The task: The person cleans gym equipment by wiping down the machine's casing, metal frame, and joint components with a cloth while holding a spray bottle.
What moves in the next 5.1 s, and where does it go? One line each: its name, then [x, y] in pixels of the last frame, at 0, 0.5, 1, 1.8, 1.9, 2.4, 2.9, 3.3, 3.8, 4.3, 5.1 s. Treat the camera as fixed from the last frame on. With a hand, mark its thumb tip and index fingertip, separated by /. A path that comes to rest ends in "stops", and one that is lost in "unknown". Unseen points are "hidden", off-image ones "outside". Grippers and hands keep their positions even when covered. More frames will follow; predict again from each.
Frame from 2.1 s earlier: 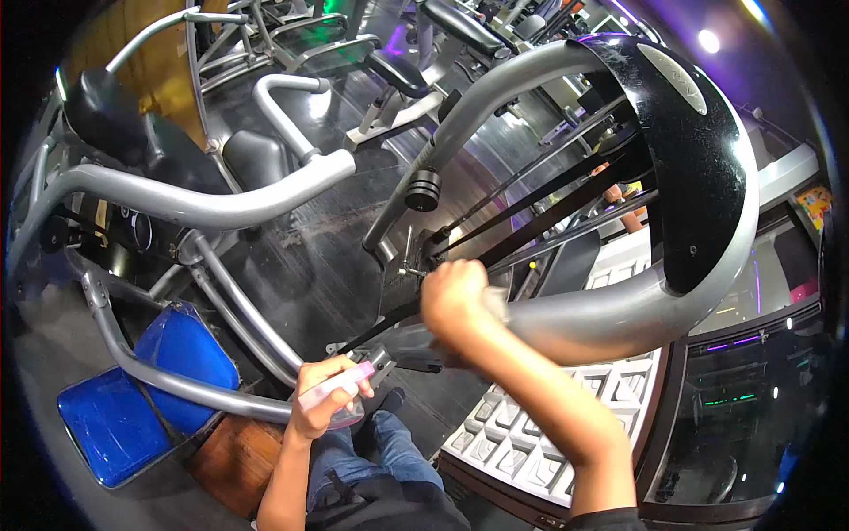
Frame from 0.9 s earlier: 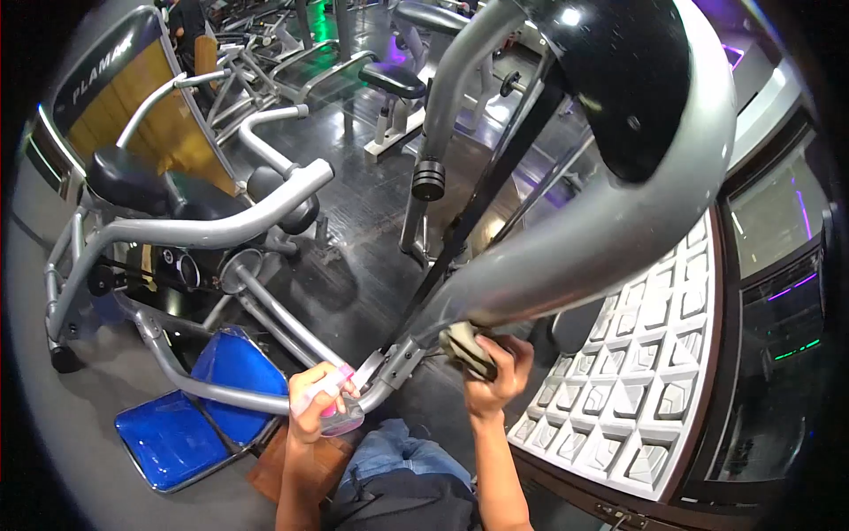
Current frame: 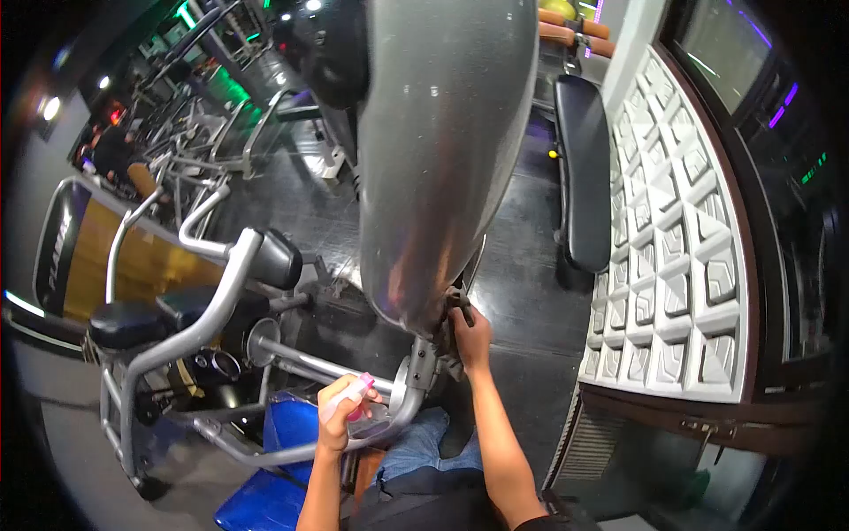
clear spray bottle with pink nozzle: [356, 405] [356, 375] [354, 372] [327, 375] [323, 374] [301, 373] [303, 383] [301, 374] [301, 370] [313, 383] [342, 407]
olive-grey cleaning cloth: [459, 309] [455, 326] [432, 345] [419, 349] [409, 356] [404, 313] [424, 311] [429, 320] [417, 321] [424, 343] [427, 357]
left hand: [355, 391]/[370, 386] [356, 358]/[371, 359] [355, 356]/[370, 359] [326, 356]/[342, 360] [321, 355]/[337, 358] [297, 359]/[312, 360] [303, 374]/[317, 376] [302, 364]/[316, 364] [300, 361]/[314, 362] [313, 376]/[327, 374] [344, 397]/[355, 399]
right hand: [453, 306]/[457, 301] [454, 318]/[464, 305] [435, 335]/[458, 320] [409, 347]/[434, 341] [402, 356]/[424, 346] [366, 316]/[364, 298] [397, 313]/[403, 305] [404, 320]/[409, 313] [391, 320]/[398, 317] [399, 341]/[401, 337] [440, 353]/[442, 342]

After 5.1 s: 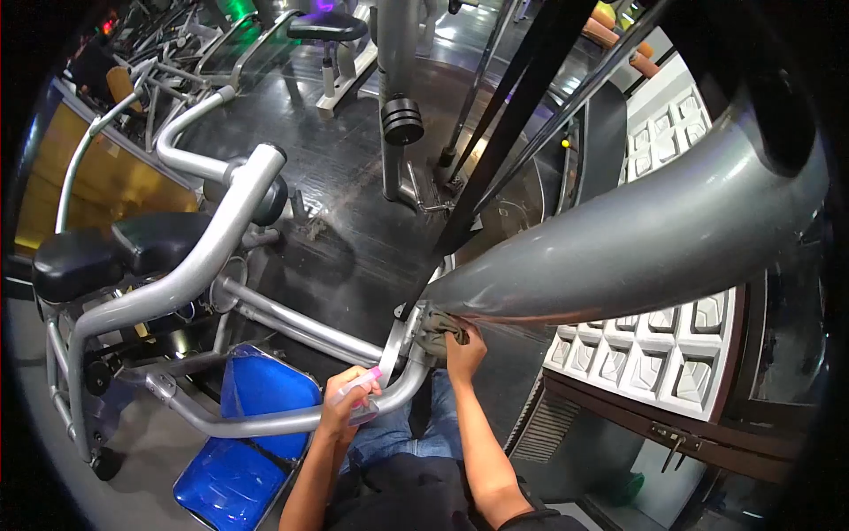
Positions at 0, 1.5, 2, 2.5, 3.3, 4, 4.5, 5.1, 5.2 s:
clear spray bottle with pink nozzle: [362, 394] [415, 402] [420, 402] [422, 399] stops
olive-grey cleaning cloth: [442, 333] [450, 365] [452, 344] [453, 352] [442, 373] [454, 339] [444, 341] [459, 320] [450, 308]
left hand: [367, 384]/[376, 385] [402, 378]/[409, 376] [417, 378]/[411, 380] stops
right hand: [456, 331]/[460, 318] [441, 355]/[445, 346] [446, 329]/[452, 320] [450, 337]/[448, 332] [438, 363]/[447, 352] [453, 326]/[462, 320] [444, 333]/[450, 318] [423, 321]/[423, 319] [415, 314]/[416, 311]

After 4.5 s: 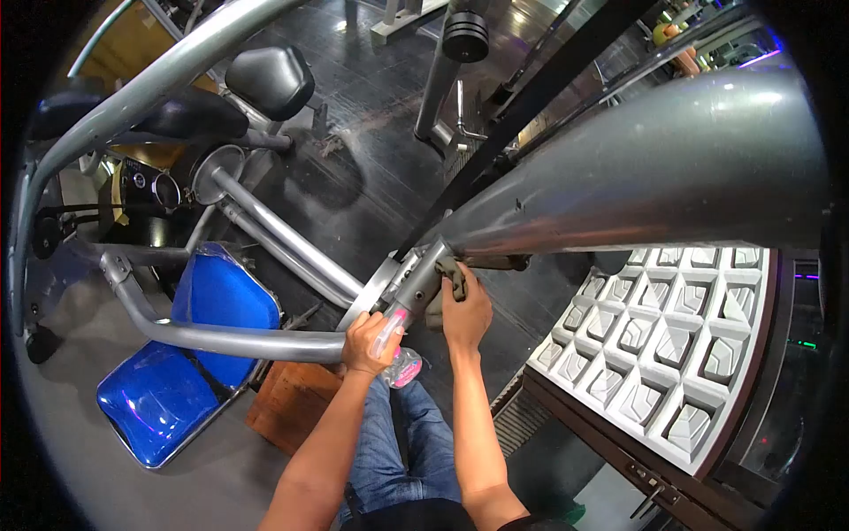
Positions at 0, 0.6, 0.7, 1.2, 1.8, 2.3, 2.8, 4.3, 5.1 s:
clear spray bottle with pink nozzle: [397, 353] [395, 349] [395, 349] [393, 347] [394, 347] [394, 348] [394, 349] [357, 363] [311, 376]
olive-grey cleaning cloth: [446, 288] [470, 269] [463, 251] [451, 226] [420, 266] [440, 251] [410, 278] [388, 310] [399, 315]
left hand: [401, 327]/[391, 330] [397, 324]/[388, 330] [397, 324]/[388, 330] [397, 324]/[386, 332] [399, 325]/[389, 331] [398, 327]/[391, 325] [401, 326]/[391, 330] [368, 358]/[368, 348] [319, 337]/[326, 343]
right hand: [449, 278]/[461, 262] [426, 258]/[426, 255] [418, 245]/[420, 244] [418, 228]/[420, 220] [414, 257]/[415, 254] [401, 255]/[404, 254] [412, 300]/[398, 284] [396, 342]/[377, 323] [382, 292]/[385, 286]

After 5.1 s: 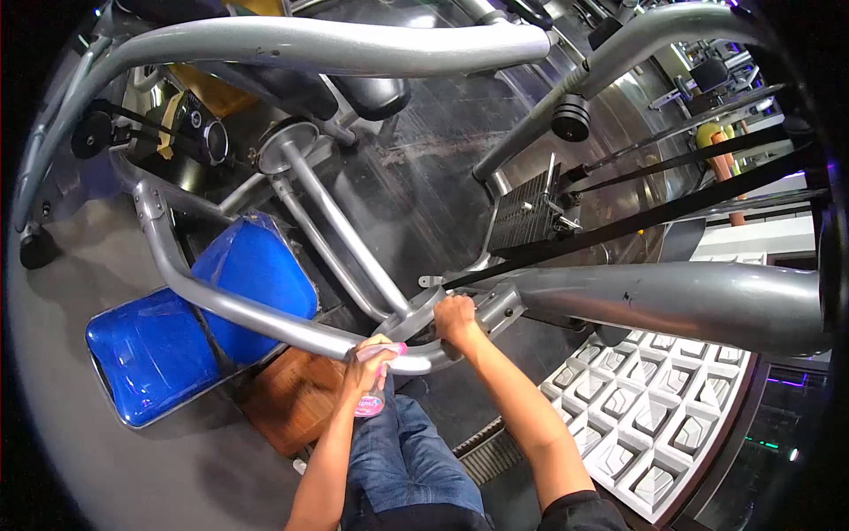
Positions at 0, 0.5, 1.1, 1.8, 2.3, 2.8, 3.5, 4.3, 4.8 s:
clear spray bottle with pink nozzle: [373, 382] [373, 382] [372, 385] [369, 385] [369, 387] [367, 387] [325, 376] stops
olive-grey cleaning cloth: [452, 342] [464, 341] [447, 393] [419, 391] [433, 375] [416, 389] [397, 390] [436, 389] [394, 371]
left hand: [393, 347]/[395, 354] [394, 356]/[395, 362] [387, 350]/[390, 354] [386, 340]/[390, 350] [387, 340]/[388, 355] [388, 338]/[388, 355] [340, 319]/[342, 349] stops
right hand: [443, 318]/[445, 313] [468, 361]/[463, 341] [460, 380]/[462, 370] [435, 376]/[439, 364] [453, 362]/[453, 352] [432, 382]/[432, 370] [416, 384]/[419, 374] [428, 387]/[451, 376] [375, 387]/[377, 363]

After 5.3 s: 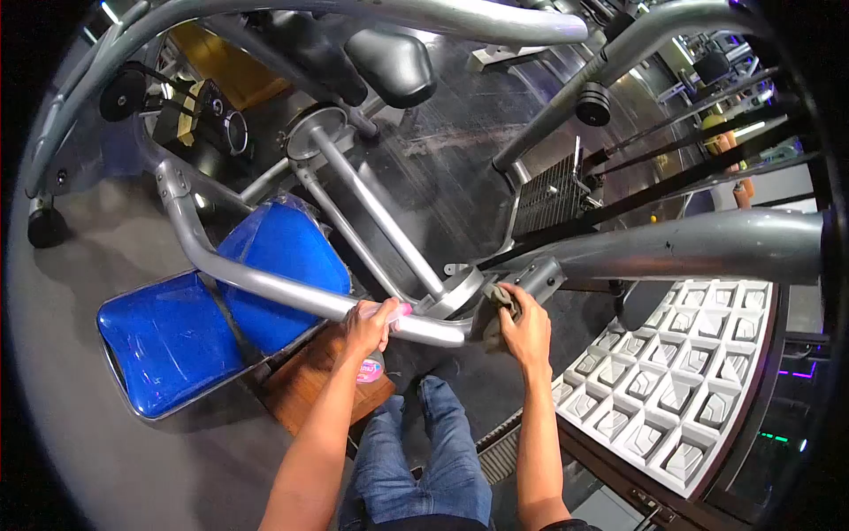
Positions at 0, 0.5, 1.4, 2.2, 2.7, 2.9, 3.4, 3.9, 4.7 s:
clear spray bottle with pink nozzle: [373, 348] [374, 345] [368, 348] [371, 345] [371, 351] [358, 378] [336, 426] [316, 399] [297, 405]
olive-grey cleaning cloth: [495, 315] [473, 321] [461, 318] [454, 317] [406, 324] [441, 335] [399, 333] [422, 375] [398, 357]
left hand: [393, 297]/[399, 318] [394, 295]/[397, 321] [390, 293]/[392, 316] [387, 291]/[392, 316] [368, 305]/[387, 317] [342, 343]/[365, 348] [345, 400]/[351, 406] [329, 380]/[329, 386] [300, 383]/[301, 388]
right hand: [502, 308]/[504, 281] [463, 314]/[472, 308] [447, 314]/[452, 310] [442, 315]/[434, 305] [420, 336]/[403, 316] [455, 357]/[440, 332] [410, 355]/[390, 328] [436, 364]/[430, 355] [415, 342]/[401, 332]

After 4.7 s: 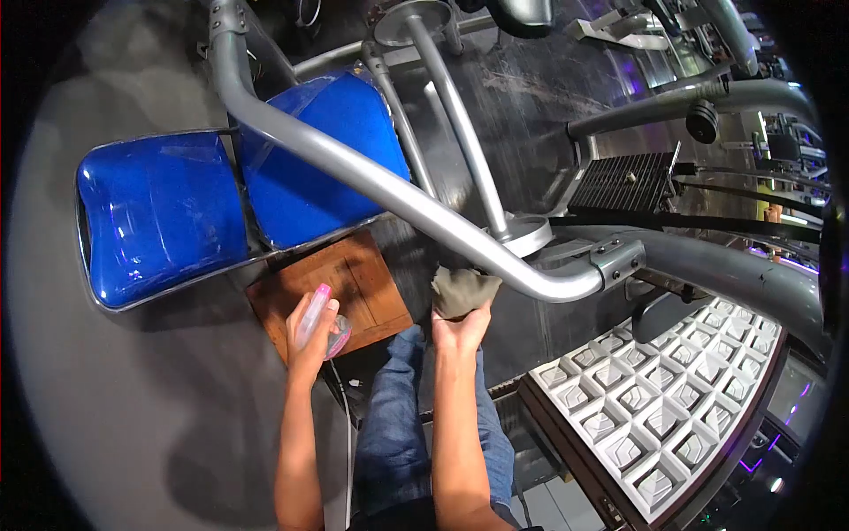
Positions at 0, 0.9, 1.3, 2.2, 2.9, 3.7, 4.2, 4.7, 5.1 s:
clear spray bottle with pink nozzle: [322, 325] [324, 320] [363, 259] [287, 172] [282, 163] [287, 163] [290, 159] [269, 243] [263, 307]
olive-grey cleaning cloth: [463, 292] [491, 258] [440, 205] [470, 213] [391, 159] [372, 160] [408, 223] [394, 265] [361, 230]
left hand: [335, 296]/[333, 303] [326, 289]/[331, 293] [345, 226]/[351, 232] [298, 130]/[285, 155] [300, 122]/[277, 149] [298, 129]/[276, 149] [302, 121]/[277, 145] [276, 218]/[277, 225] [272, 285]/[272, 286]
right hand: [489, 280]/[475, 263] [506, 276]/[500, 238] [448, 212]/[433, 183] [467, 209]/[456, 197] [386, 158]/[379, 149] [379, 173]/[362, 151] [422, 237]/[398, 201] [390, 251]/[393, 237] [391, 216]/[375, 197]

